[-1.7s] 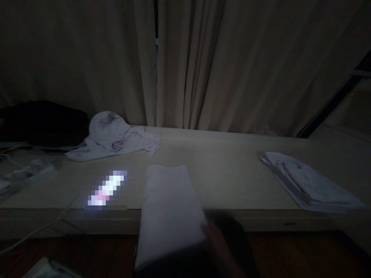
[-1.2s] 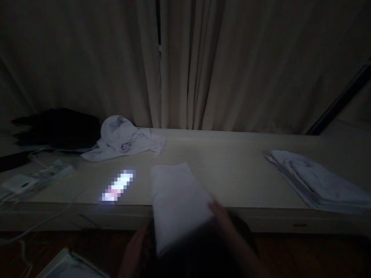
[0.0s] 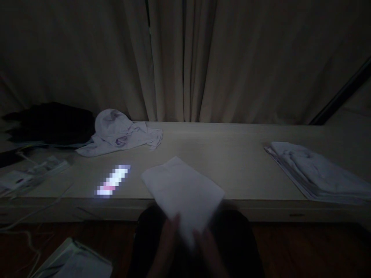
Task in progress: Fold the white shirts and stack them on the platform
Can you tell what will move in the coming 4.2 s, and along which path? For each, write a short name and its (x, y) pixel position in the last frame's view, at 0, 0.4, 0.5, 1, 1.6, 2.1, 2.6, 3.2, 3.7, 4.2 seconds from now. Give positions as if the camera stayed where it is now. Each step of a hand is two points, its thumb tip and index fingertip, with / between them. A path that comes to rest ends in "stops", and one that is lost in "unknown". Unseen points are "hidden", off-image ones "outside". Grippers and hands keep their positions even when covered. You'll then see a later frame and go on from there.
folded white shirt: (184, 196) (184, 198) (185, 198) (189, 203) (191, 208) (189, 209) (190, 209) (186, 209) (184, 209) (189, 185)
left hand: (178, 215)/(181, 214) (181, 216)/(183, 218) (176, 213)/(181, 216) (173, 212)/(178, 215) (165, 212)/(168, 210) (159, 204)/(160, 202) (154, 196)/(157, 194) (144, 198)/(147, 195) (143, 198)/(143, 197) (137, 174)/(139, 175)
right hand: (196, 231)/(195, 223) (191, 237)/(189, 234) (191, 237)/(190, 237) (192, 246)/(194, 244) (201, 254)/(200, 254) unknown

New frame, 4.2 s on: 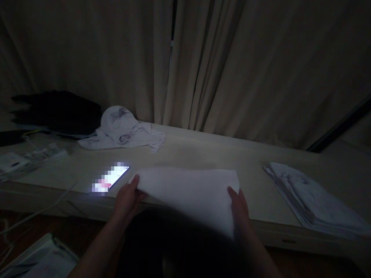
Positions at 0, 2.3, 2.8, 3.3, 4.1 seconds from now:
folded white shirt: (190, 195) (206, 216) (210, 222) (213, 228) (220, 236)
left hand: (140, 176)/(141, 177) (182, 221)/(192, 223) (189, 234)/(192, 237) (189, 217)/(199, 227) (210, 251)/(210, 250)
right hand: (230, 188)/(229, 186) (230, 263)/(226, 248) (233, 247)/(226, 247) (238, 254)/(231, 253) (240, 237)/(235, 236)

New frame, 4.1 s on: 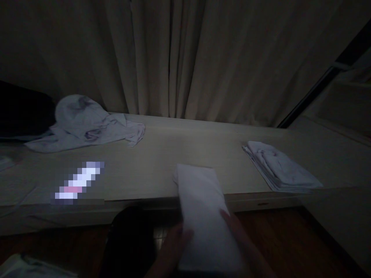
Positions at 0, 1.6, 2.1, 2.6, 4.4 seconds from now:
folded white shirt: (204, 214) (205, 214) (208, 196) (195, 214) (178, 170)
left hand: (194, 230)/(195, 229) (181, 179)/(182, 176) unknown

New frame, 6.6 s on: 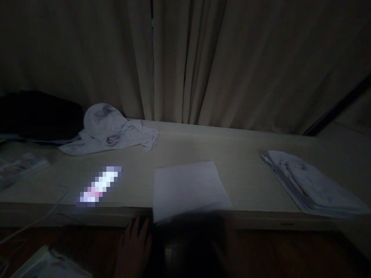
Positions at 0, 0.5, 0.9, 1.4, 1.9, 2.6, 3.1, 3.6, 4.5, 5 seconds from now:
folded white shirt: (188, 189) (188, 189) (188, 189) (189, 189) (192, 191) (193, 194) (192, 192) (194, 187) (196, 186) (196, 184)
left hand: (148, 235)/(150, 220) (144, 266)/(148, 243) (148, 256)/(152, 237) (150, 175)/(151, 171) (155, 172)/(156, 173) (155, 176)/(157, 175) (157, 183)/(157, 186) unknown
right hand: (217, 241)/(225, 221) (216, 232)/(220, 219) (215, 231)/(219, 217) (218, 231)/(221, 218) (177, 239)/(178, 236) (171, 235)/(176, 226) (191, 223)/(190, 221) (214, 210)/(212, 207) (225, 209)/(227, 206) (225, 209)/(227, 208)

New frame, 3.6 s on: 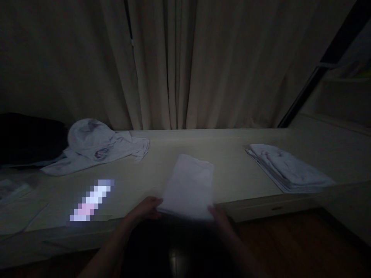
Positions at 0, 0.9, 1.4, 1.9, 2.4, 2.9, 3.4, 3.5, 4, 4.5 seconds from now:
folded white shirt: (189, 188) (191, 186) (190, 185) (197, 187) (199, 189) (202, 194) (205, 198) (204, 198) (203, 198) (193, 204)
right hand: (208, 205)/(207, 203) (218, 201)/(220, 199) (218, 201)/(221, 201) (230, 203)/(228, 205) (211, 222)/(204, 229) (206, 231)/(205, 231) (214, 236)/(214, 236) (215, 233)/(213, 235) (215, 228)/(214, 228) (214, 238)/(212, 236)

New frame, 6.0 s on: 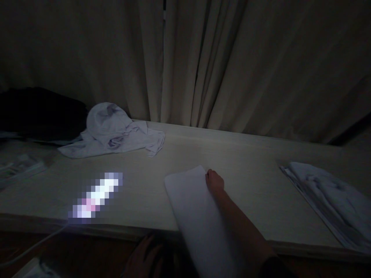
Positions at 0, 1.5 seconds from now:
folded white shirt: (200, 216) (210, 216)
right hand: (208, 173)/(208, 174) (183, 182)/(185, 173)

